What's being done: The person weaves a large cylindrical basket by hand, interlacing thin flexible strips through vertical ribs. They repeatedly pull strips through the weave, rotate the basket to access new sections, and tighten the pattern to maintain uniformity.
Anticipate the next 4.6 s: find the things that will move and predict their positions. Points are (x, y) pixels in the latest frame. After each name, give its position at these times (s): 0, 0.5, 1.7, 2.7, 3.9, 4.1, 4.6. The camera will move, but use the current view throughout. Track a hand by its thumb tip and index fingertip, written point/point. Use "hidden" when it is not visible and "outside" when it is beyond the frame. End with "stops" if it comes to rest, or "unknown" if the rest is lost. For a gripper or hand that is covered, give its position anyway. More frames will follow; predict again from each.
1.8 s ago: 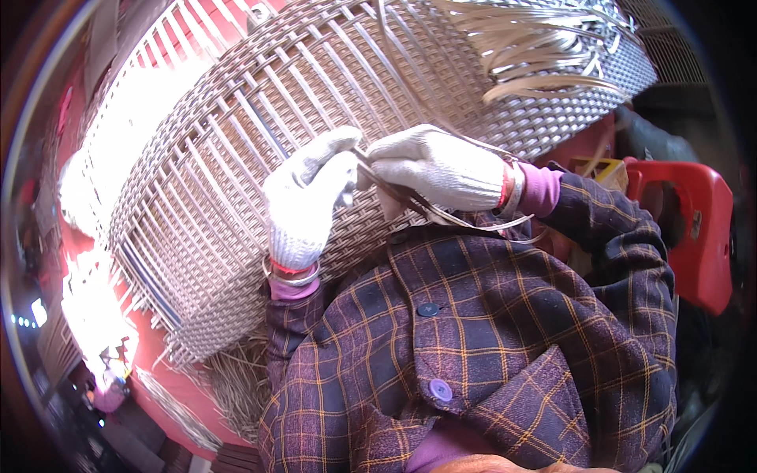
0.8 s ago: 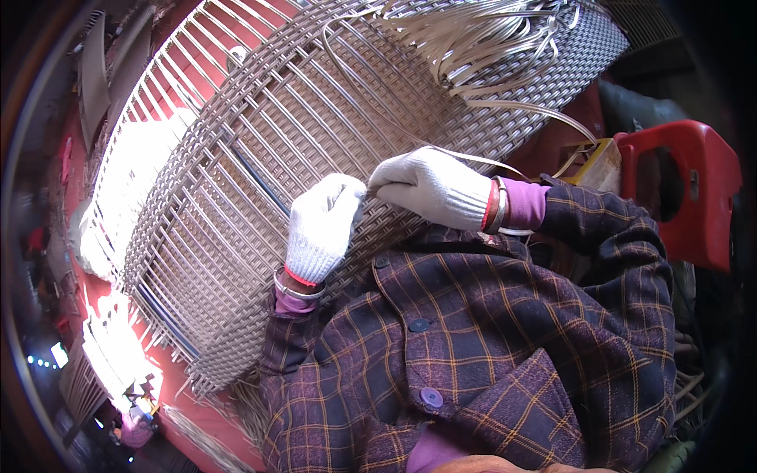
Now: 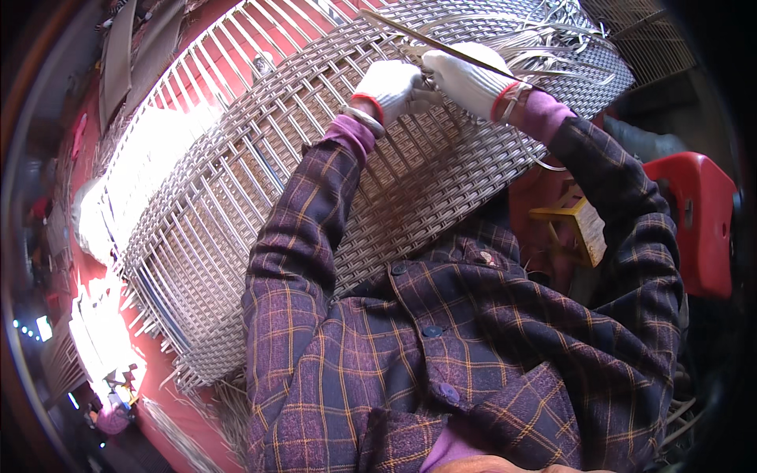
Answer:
thin brown rattan weaving strip: (461, 57) (413, 67) (390, 77) (344, 114) (323, 141) (288, 161) (294, 158)
left hand: (418, 84)/(416, 84) (418, 76)/(421, 86) (392, 85)/(391, 98) (330, 123)/(337, 116) (301, 149)/(316, 145) (271, 173)/(280, 154) (294, 162)/(291, 146)
right hand: (432, 72)/(429, 66) (418, 63)/(422, 66) (388, 68)/(382, 69) (360, 112)/(352, 108) (319, 146)/(310, 134) (297, 159)/(290, 149) (306, 164)/(307, 164)

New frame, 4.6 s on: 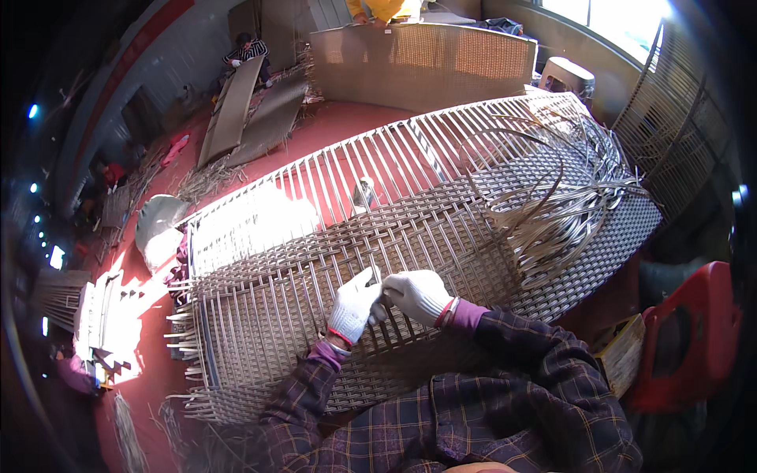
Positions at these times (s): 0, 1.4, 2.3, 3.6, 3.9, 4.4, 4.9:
thin brown rattan weaving strip: (381, 281) (346, 296) (314, 282) (279, 306) (288, 314) (268, 308) (239, 333)
left hand: (381, 284)/(380, 271) (335, 292)/(339, 295) (310, 297)/(312, 287) (263, 303)/(275, 312) (286, 316)/(290, 318) (265, 331)/(266, 324) (232, 329)/(229, 321)
right hand: (389, 289)/(389, 290) (349, 297)/(346, 295) (321, 294)/(316, 288) (288, 310)/(284, 304) (292, 317)/(296, 316) (265, 321)/(265, 311) (240, 336)/(245, 330)

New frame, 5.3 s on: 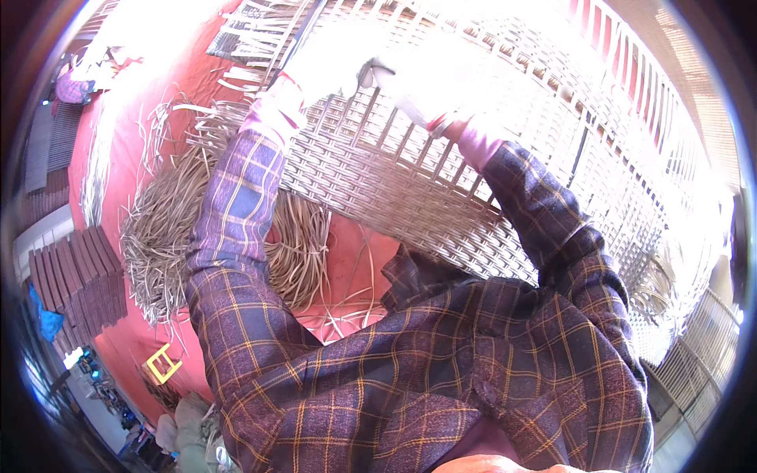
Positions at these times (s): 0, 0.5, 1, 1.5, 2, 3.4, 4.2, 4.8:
thin brown rattan weaving strip: (374, 65) (365, 21) (310, 40) (310, 54) (351, 137) (482, 147) (547, 152) (547, 152)
left hand: (364, 72)/(390, 63) (328, 61)/(335, 48) (295, 38)/(286, 39) (300, 41)/(303, 33) (252, 44)/(246, 39) (255, 55)/(259, 55) (627, 197)/(620, 195) (638, 191)/(636, 186)
right hand: (371, 69)/(370, 66) (371, 53)/(364, 43) (306, 45)/(307, 30) (303, 59)/(307, 43) (369, 158)/(350, 136) (651, 216)/(650, 208) (642, 210)/(643, 198) (642, 202)/(641, 204)

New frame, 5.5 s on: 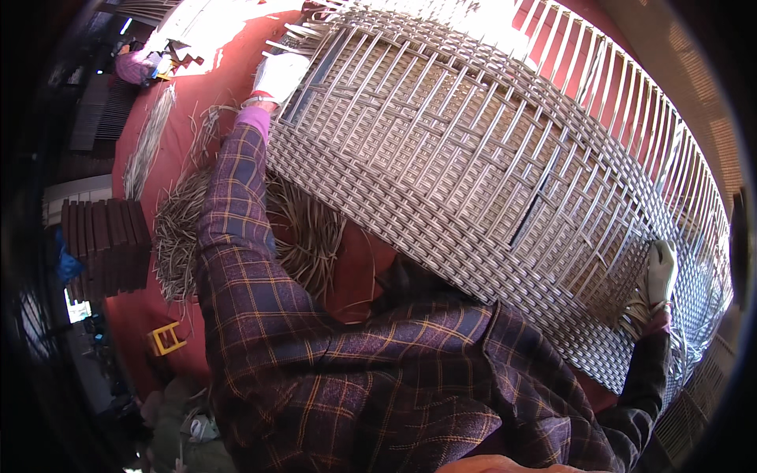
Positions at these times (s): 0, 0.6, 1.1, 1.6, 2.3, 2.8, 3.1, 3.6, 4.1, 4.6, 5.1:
thin brown rattan weaving strip: (485, 163) (470, 155) (468, 168) (463, 174) (467, 198) (448, 211) (444, 194) (471, 185) stops
left hand: (303, 66)/(306, 62) (319, 80)/(320, 76) (311, 69)/(328, 59) (295, 66)/(296, 67) (322, 31)/(317, 32) (308, 31)/(302, 31) (351, 10)/(349, 1) (602, 209)/(599, 198) (600, 205)/(603, 201) (611, 193)/(614, 187) (533, 179)/(542, 171)
right hand: (655, 246)/(656, 247) (658, 251)/(657, 251) (657, 253)/(657, 253) (655, 253)/(658, 251) (620, 228)/(640, 191) (602, 197)/(624, 154) (593, 194)/(619, 152) (634, 243)/(637, 242) (642, 225)/(659, 203) (635, 231)/(654, 201) (607, 203)/(623, 168)

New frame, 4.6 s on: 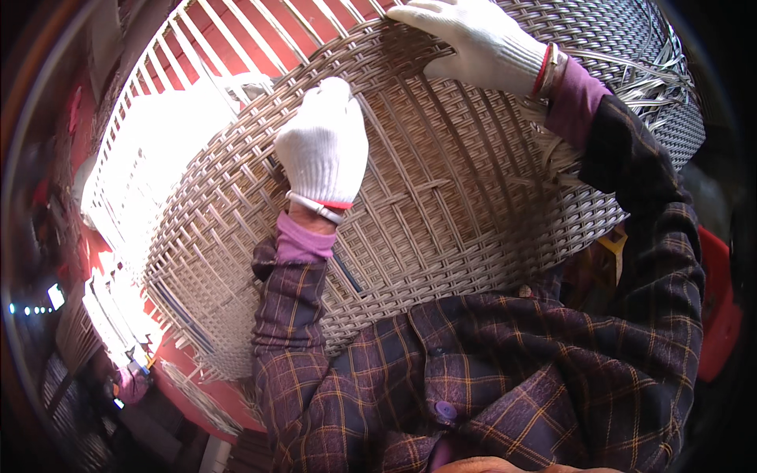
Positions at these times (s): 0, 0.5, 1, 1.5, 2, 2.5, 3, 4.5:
thin brown rattan weaving strip: (367, 208) (367, 208) (367, 208) (367, 208) (367, 208) (367, 208) (367, 208) (357, 180)
left hand: (356, 96)/(348, 89) (290, 231)/(285, 215) (280, 167)/(276, 166) (243, 256)/(236, 250) (215, 216)/(215, 210) (191, 235)/(188, 228) (177, 241)/(178, 235) (186, 316)/(185, 321)
right hand: (438, 65)/(399, 14) (358, 123)/(301, 89) (308, 143)/(249, 116) (258, 179)/(203, 154) (239, 182)/(209, 148) (241, 179)/(204, 148) (240, 175)/(209, 146) (530, 173)/(521, 157)

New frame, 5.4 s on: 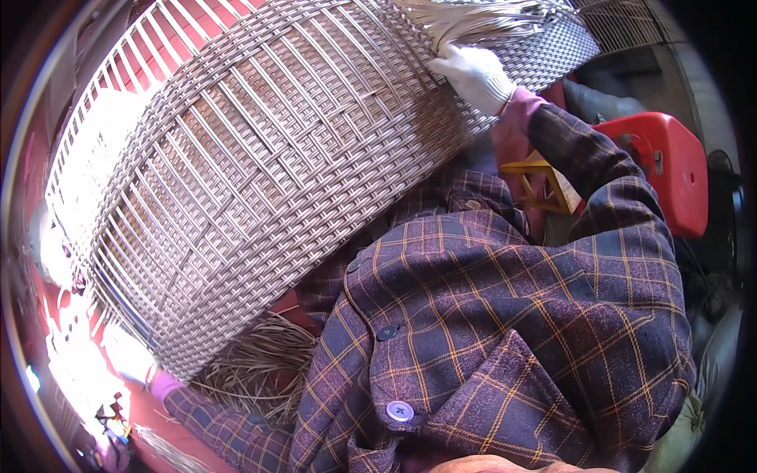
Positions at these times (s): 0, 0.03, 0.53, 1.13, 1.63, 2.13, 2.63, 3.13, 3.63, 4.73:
thin brown rattan weaving strip: (266, 166) (268, 165) (243, 182) (264, 161) (258, 165) (219, 202) (232, 216) (244, 209) (293, 200) (394, 124)
left hand: (120, 326)/(115, 324) (115, 316)/(108, 309) (410, 81)/(403, 72) (385, 88)/(392, 75) (372, 132)/(373, 116) (133, 350)/(130, 345) (120, 354)/(119, 358) (114, 357)/(108, 356) (266, 237)/(230, 213) (417, 73)/(406, 58)
right hand: (449, 70)/(434, 63) (449, 71)/(434, 64) (448, 71)/(427, 58) (448, 80)/(438, 72) (449, 88)/(433, 75) (397, 99)/(376, 81) (353, 98)/(337, 77) (355, 107)/(335, 91) (297, 186)/(273, 178) (450, 93)/(454, 70)

